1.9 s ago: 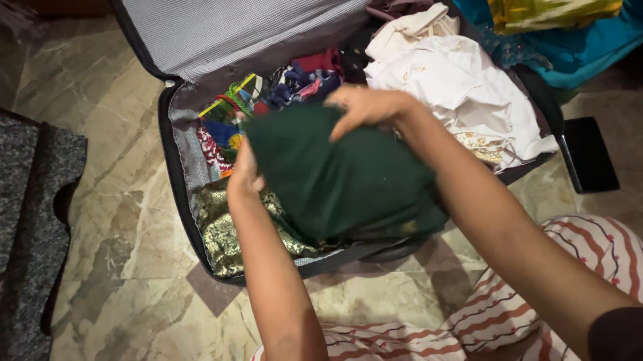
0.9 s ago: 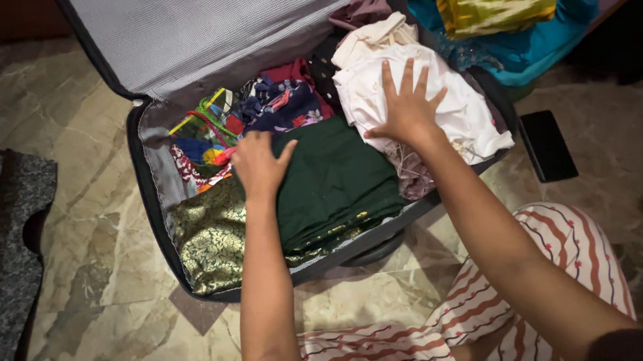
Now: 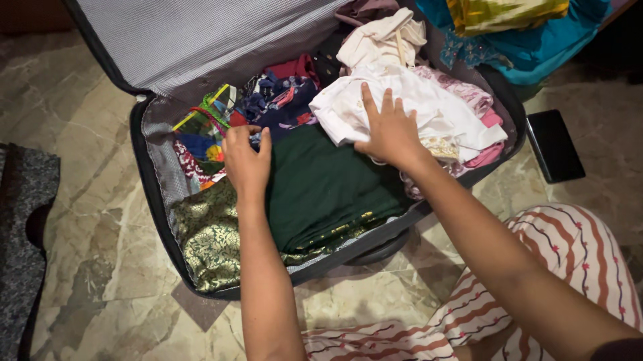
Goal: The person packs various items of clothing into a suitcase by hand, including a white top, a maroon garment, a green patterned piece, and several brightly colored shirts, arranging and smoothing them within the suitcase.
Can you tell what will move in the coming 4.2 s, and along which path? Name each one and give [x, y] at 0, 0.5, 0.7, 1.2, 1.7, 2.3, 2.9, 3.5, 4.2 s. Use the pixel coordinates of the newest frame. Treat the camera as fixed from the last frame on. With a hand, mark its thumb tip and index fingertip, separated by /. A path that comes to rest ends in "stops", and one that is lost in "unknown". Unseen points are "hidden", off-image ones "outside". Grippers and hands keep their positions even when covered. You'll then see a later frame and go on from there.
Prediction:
dark green folded garment: [327, 189] [327, 189] [327, 189] [327, 189] [327, 176] [331, 177] [334, 172] [369, 113] [336, 167]
white embroidered top: [404, 112] [336, 88] [281, 108] [260, 126] [103, 138] [84, 172] [100, 155] [276, 170] [309, 223]
left hand: [265, 130]/[256, 131] [251, 122]/[282, 118] [249, 149]/[239, 106] [238, 134]/[213, 125] [157, 163]/[125, 181] [105, 172]/[68, 205] [122, 178]/[91, 208] [256, 182]/[268, 174] [296, 160]/[293, 150]
right hand: [356, 153]/[364, 83] [320, 102]/[314, 65] [271, 113]/[277, 73] [268, 119]/[256, 110] [263, 238]/[255, 171] [254, 186]/[253, 155] [283, 184]/[284, 166] [378, 56]/[370, 60] [303, 166]/[296, 164]

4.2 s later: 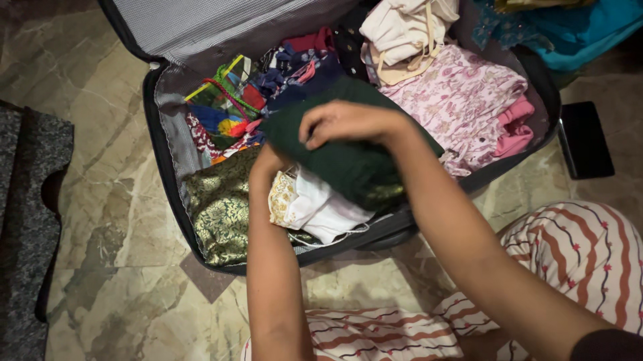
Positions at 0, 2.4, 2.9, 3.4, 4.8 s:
dark green folded garment: [352, 148] [370, 159] stops
white embroidered top: [320, 206] [328, 227] stops
yellow zigzag garment: [537, 3] hidden hidden [333, 13] [303, 64]
left hand: [309, 141]/[306, 130] [312, 101]/[297, 102] [312, 101]/[297, 104] [312, 102]/[297, 106] [310, 103]/[290, 81]

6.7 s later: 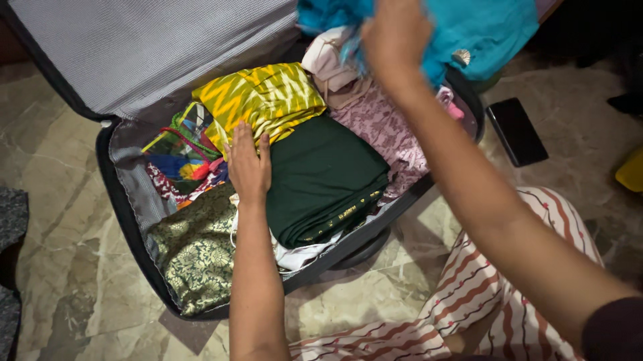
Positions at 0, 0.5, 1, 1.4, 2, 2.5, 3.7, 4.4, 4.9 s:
yellow zigzag garment: [261, 102] [242, 106] stops
blue garment with embroidered cuff: hidden [350, 78] [350, 73] [352, 71] [351, 67] [312, 128] stops
turquoise sequined shirt: [482, 32] [482, 32] [482, 32] [482, 32] [482, 32] [482, 32] [329, 68] [344, 73] [340, 72]

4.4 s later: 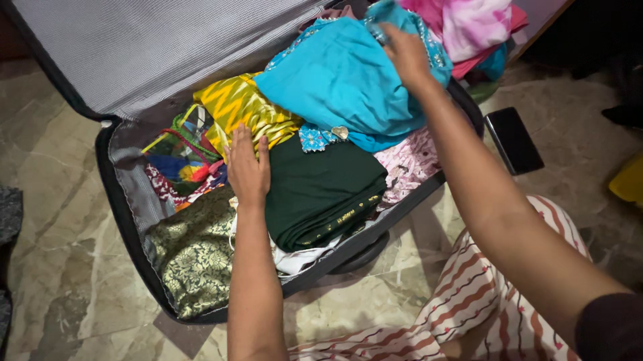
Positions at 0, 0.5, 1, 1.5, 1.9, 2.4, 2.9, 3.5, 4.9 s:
right hand: [386, 42]/[388, 24] [341, 57]/[349, 27] [367, 43]/[379, 9] [314, 77]/[318, 41] stops

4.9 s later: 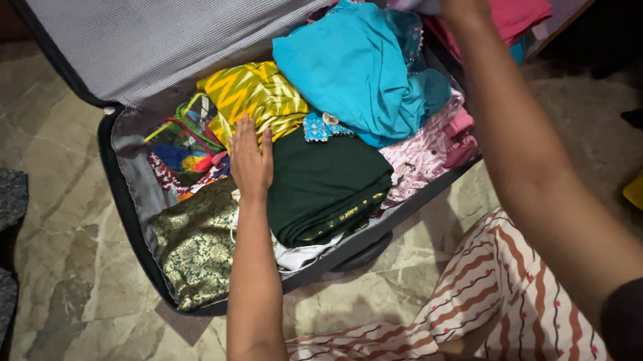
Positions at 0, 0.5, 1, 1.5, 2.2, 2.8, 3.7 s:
pink and white tie-dye cloth: hidden [294, 72] [279, 91] [283, 91] [277, 95] [275, 97] [232, 79]
coral pink folded garment: [507, 20] [507, 20] [507, 20] [507, 20] [507, 20] [507, 20] [494, 18]
left hand: [267, 131]/[249, 118] [269, 130]/[249, 117] [270, 129]/[250, 121] [278, 131]/[261, 112] [276, 131]/[259, 112] stops

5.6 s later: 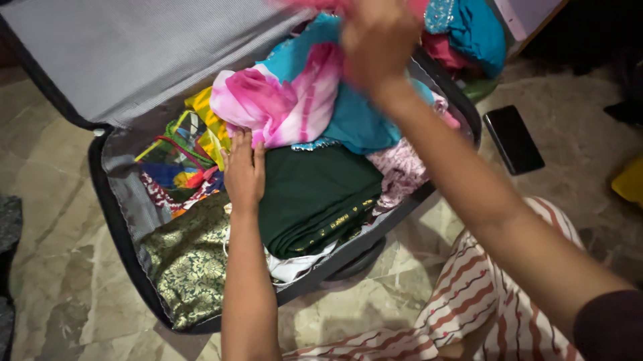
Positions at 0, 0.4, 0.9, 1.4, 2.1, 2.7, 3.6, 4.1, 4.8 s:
dark green folded garment: [320, 199] [320, 199] [320, 199] [320, 199] [320, 199] [320, 199] [320, 199] [291, 190] [298, 199]
pink and white tie-dye cloth: [276, 100] [276, 100] [276, 100] [276, 100] [258, 105] [266, 103] [258, 103] [260, 108] [260, 108]
coral pink folded garment: [357, 15] [296, 101] [300, 102] [268, 109] [185, 159] [179, 164] stops
left hand: [260, 144]/[247, 129] [264, 151]/[251, 138] [268, 142]/[261, 145] [271, 126]/[260, 123] [179, 154]/[138, 143] [237, 106]/[213, 95] [283, 126]/[254, 114] [323, 206]/[299, 154] [263, 184]/[234, 199]
right hand: [335, 42]/[335, 18] [267, 126]/[271, 94] [304, 87]/[318, 52] [272, 104]/[273, 96] [235, 140]/[233, 104] [267, 130]/[257, 95] [275, 141]/[263, 111] [337, 209]/[300, 157] [321, 222]/[282, 170]

